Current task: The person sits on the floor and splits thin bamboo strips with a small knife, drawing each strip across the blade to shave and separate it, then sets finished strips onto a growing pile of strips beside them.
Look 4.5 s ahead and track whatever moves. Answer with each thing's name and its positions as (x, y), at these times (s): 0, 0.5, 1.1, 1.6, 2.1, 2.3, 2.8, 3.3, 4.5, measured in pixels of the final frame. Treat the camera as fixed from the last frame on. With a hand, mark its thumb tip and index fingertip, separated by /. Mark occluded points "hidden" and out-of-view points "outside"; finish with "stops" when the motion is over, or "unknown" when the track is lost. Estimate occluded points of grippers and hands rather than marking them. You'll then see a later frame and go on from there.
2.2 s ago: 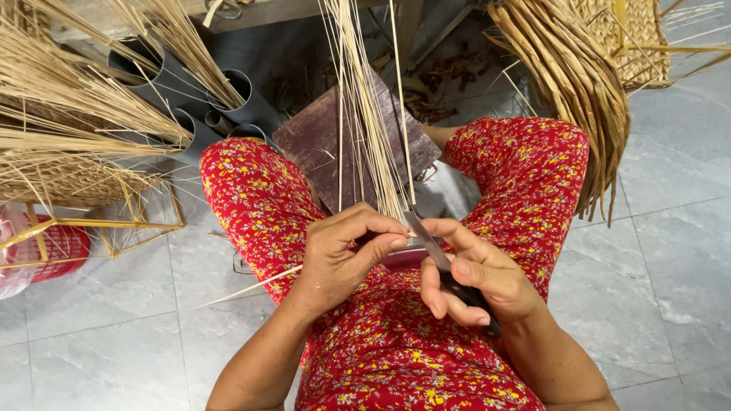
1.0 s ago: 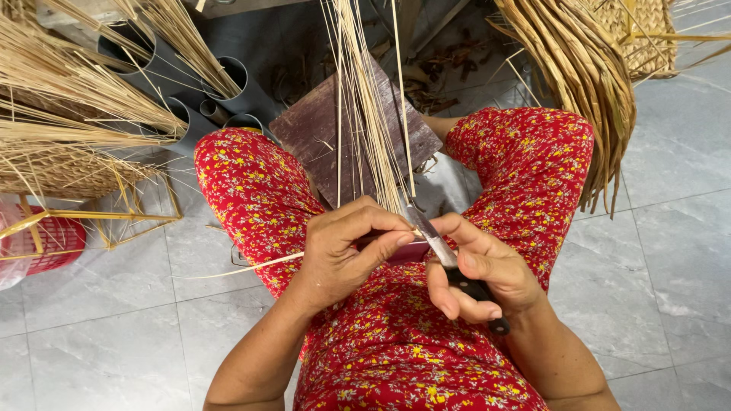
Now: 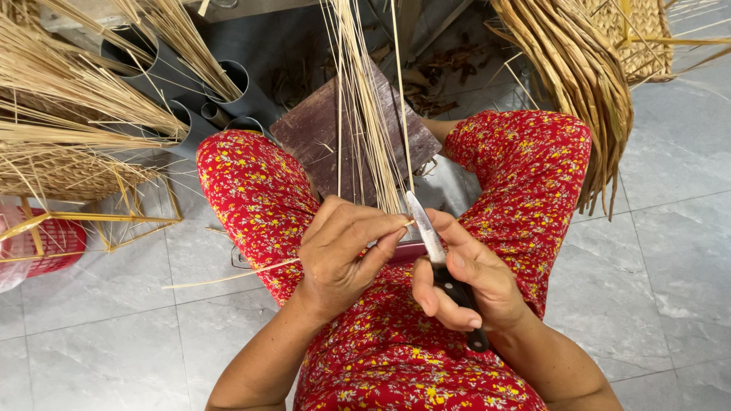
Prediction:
small black-handled knife: (441, 268) (435, 268) (442, 256) (429, 247) (423, 246) (448, 228) (443, 221) (437, 224) (418, 246)
long thin bamboo strip: (286, 263) (286, 263) (291, 272) (384, 217) (403, 207) (398, 215) (420, 192) (462, 149) (462, 138)
right hand: (459, 250)/(419, 216) (451, 250)/(414, 215) (456, 234)/(423, 205) (440, 223)/(411, 198) (434, 223)/(408, 202) (465, 206)/(446, 182) (458, 197)/(437, 187) (448, 203)/(431, 192) (421, 220)/(405, 217)

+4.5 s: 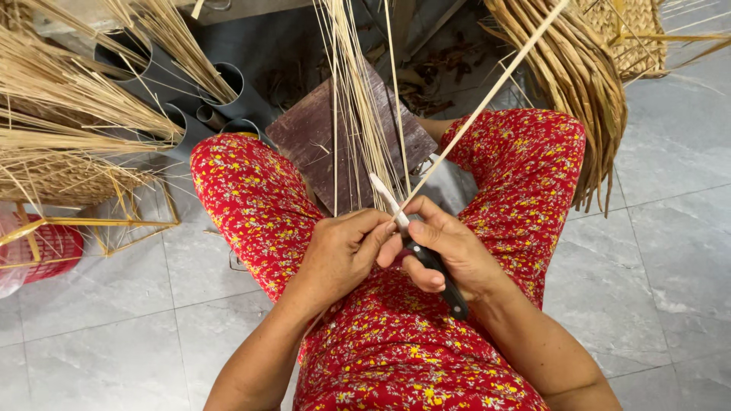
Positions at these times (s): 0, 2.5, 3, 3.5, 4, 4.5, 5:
small black-handled knife: (415, 245) (396, 274) (430, 229) (398, 211) (394, 176) (381, 183) (412, 143)
long thin bamboo strip: (457, 137) (315, 119) (271, 100) (279, 69) (299, 82) (307, 88) (334, 49)
fine bamboo sliver: hidden hidden (320, 62) (357, 116) (361, 121) hidden hidden
right hand: (417, 219)/(402, 216) (365, 255)/(363, 257) (412, 178)/(404, 174) (372, 167)/(368, 173) (374, 171)/(371, 166) (365, 183)/(362, 178) (393, 148)/(389, 134)

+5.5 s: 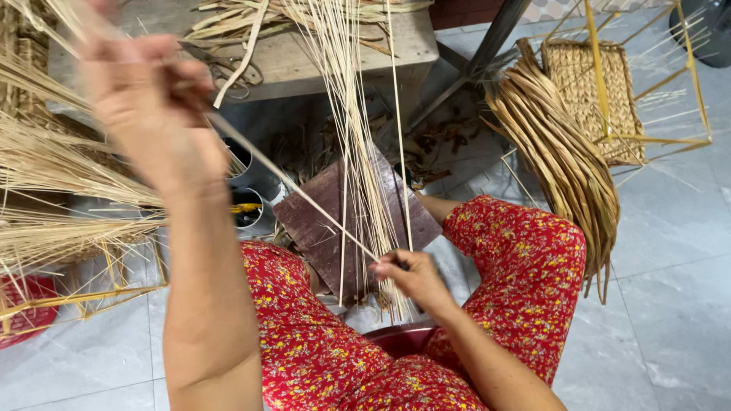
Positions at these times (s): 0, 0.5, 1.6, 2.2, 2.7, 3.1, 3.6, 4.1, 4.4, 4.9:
small black-handled knife: (399, 263) (465, 266) (546, 311) (458, 360) (454, 379) (455, 385) (456, 387) (453, 390) (448, 388) (456, 400)
long thin bamboo strip: (268, 163) (232, 276) (338, 336) (288, 388) (291, 364) (287, 364) (284, 359) (283, 359) (282, 360) (286, 368)
left hand: (127, 49)/(109, 20) (24, 338)/(46, 333) (463, 354)/(504, 308) (406, 331)/(414, 321) (404, 345)/(406, 336) (407, 351)/(410, 343) (409, 358)/(411, 352) (410, 361)/(409, 353) (411, 363)/(409, 353) (417, 377)/(415, 368)
right hand: (377, 267)/(377, 271) (434, 265)/(434, 255) (570, 319)/(550, 270) (468, 353)/(437, 309) (463, 370)/(425, 331) (467, 376)/(432, 350) (466, 381)/(434, 354) (463, 384)/(433, 355) (459, 381)/(432, 357) (471, 395)/(439, 368)

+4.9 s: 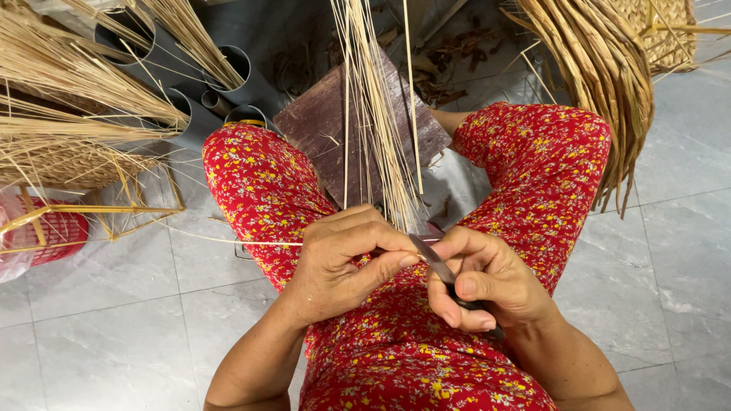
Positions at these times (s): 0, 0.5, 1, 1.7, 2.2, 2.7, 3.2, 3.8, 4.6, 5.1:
small black-handled knife: (451, 282) (450, 282) (448, 282) (449, 280) (445, 271) (446, 270) (447, 265) (454, 271) hidden hidden
long thin bamboo strip: (283, 244) (284, 246) (284, 246) (284, 245) (286, 248) (286, 265) (291, 262) (297, 262) (308, 283) (301, 285)
left hand: (412, 257)/(411, 248) (409, 257)/(407, 246) (410, 256)/(407, 247) (411, 254)/(410, 246) (413, 251)/(408, 245) (408, 254)/(406, 245) (416, 252)/(415, 245) (412, 263)/(415, 254) outside outside
right hand: (466, 277)/(437, 254) (467, 280)/(433, 254) (463, 281)/(432, 252) (461, 275)/(436, 253) (456, 261)/(437, 245) (456, 262)/(428, 245) (456, 252)/(438, 245) (465, 251)/(445, 252) unknown

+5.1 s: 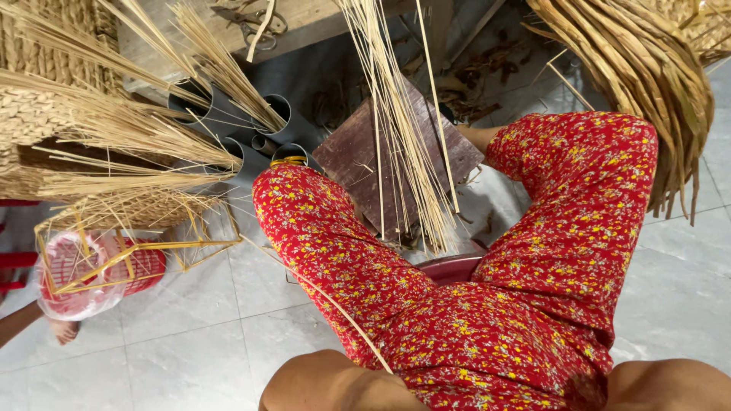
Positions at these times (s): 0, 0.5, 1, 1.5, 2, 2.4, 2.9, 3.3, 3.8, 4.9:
small black-handled knife: hidden hidden (604, 264) (521, 332) (512, 250) (473, 286) (484, 252) (473, 269) (478, 235) (501, 201)
long thin bamboo strip: (337, 308) (336, 290) (418, 347) (438, 333) (405, 284) (419, 278) (411, 257) (420, 249) (409, 230) (421, 190)
left hand: outside outside/(428, 406) (421, 366)/(410, 337) (421, 340)/(416, 319) (395, 284)/(404, 278) (411, 283)/(414, 274) (388, 258)/(408, 250) (402, 253)/(410, 244) (390, 234)/(403, 226) (407, 194)/(416, 188)

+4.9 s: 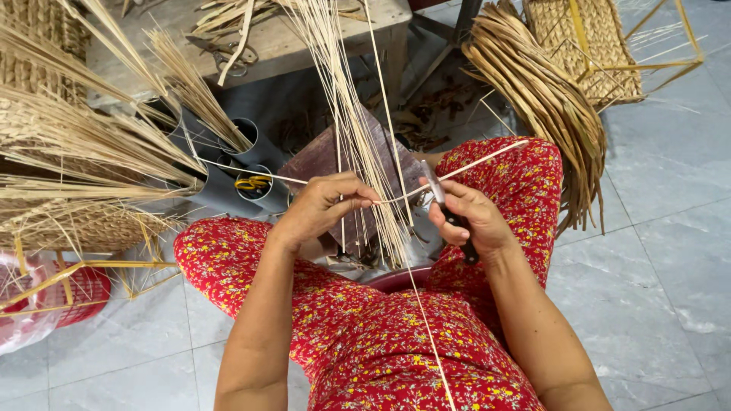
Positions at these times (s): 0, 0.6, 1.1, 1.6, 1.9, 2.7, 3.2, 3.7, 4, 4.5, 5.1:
small black-handled knife: (449, 211) (441, 221) (428, 225) (429, 210) (421, 224) (375, 179) (411, 141) (501, 106) (467, 150) (402, 232) (383, 215)
long thin bamboo strip: (379, 202) (382, 193) (388, 190) (382, 186) (388, 189) (390, 245) (373, 228) (358, 243) (296, 248) (351, 155) (344, 124)
left hand: (366, 204)/(375, 199) (360, 191)/(376, 187) (375, 192)/(381, 187) (369, 190)/(376, 187) (374, 190)/(378, 187) (383, 205)/(394, 217) (373, 234)/(380, 254) (338, 275)/(338, 297) (301, 261)/(311, 278) (338, 115)/(349, 121) (339, 93)/(338, 80)
right hand: (447, 199)/(422, 183) (437, 203)/(417, 189) (423, 211)/(404, 186) (425, 194)/(408, 180) (410, 207)/(394, 184) (387, 191)/(364, 165) (412, 151)/(418, 106) (487, 106)/(508, 64) (547, 78)/(561, 53) (365, 191)/(356, 185) (367, 209)/(362, 212)

